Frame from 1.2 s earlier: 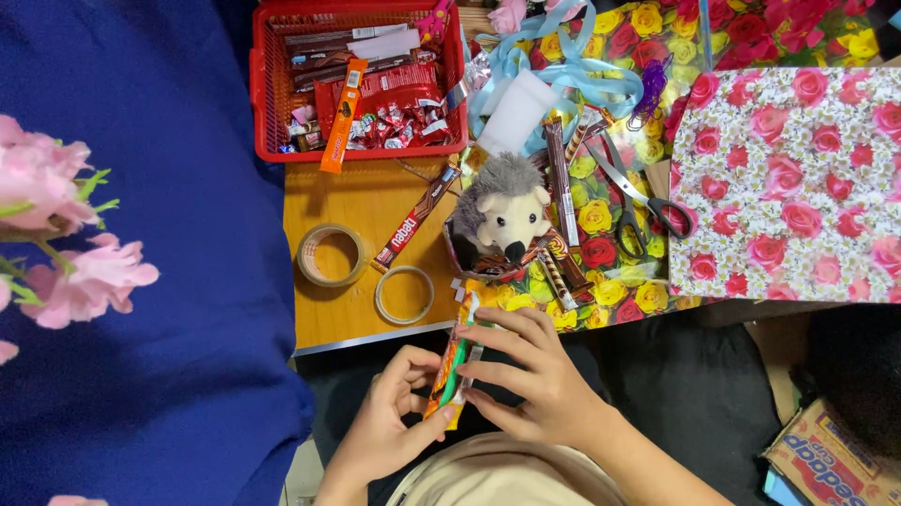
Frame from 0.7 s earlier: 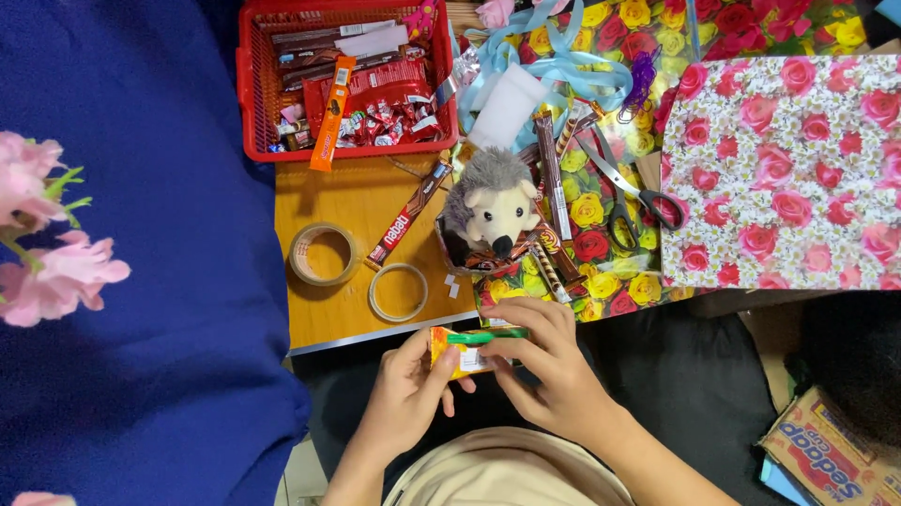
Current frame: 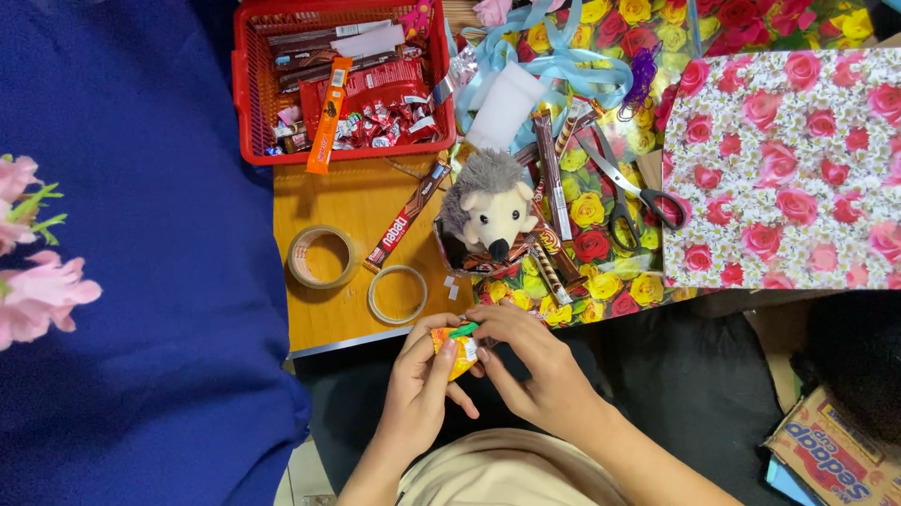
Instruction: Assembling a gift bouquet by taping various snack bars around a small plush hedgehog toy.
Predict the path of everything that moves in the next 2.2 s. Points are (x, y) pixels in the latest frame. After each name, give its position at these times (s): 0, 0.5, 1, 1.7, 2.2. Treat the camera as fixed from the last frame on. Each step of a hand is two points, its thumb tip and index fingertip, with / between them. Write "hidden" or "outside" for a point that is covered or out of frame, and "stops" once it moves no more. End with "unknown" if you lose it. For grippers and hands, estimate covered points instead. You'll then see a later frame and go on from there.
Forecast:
orange snack bar with green stick: (456, 349) (457, 350) (453, 350) (475, 333) (491, 346)
left hand: (453, 343)/(474, 337) (454, 346)/(475, 336) (455, 350)/(474, 340) (454, 349)/(472, 330) (430, 341)/(422, 342)
right hand: (484, 353)/(475, 339) (484, 350)/(478, 340) (477, 358)/(472, 341) (504, 358)/(495, 355) (599, 251)/(598, 241)

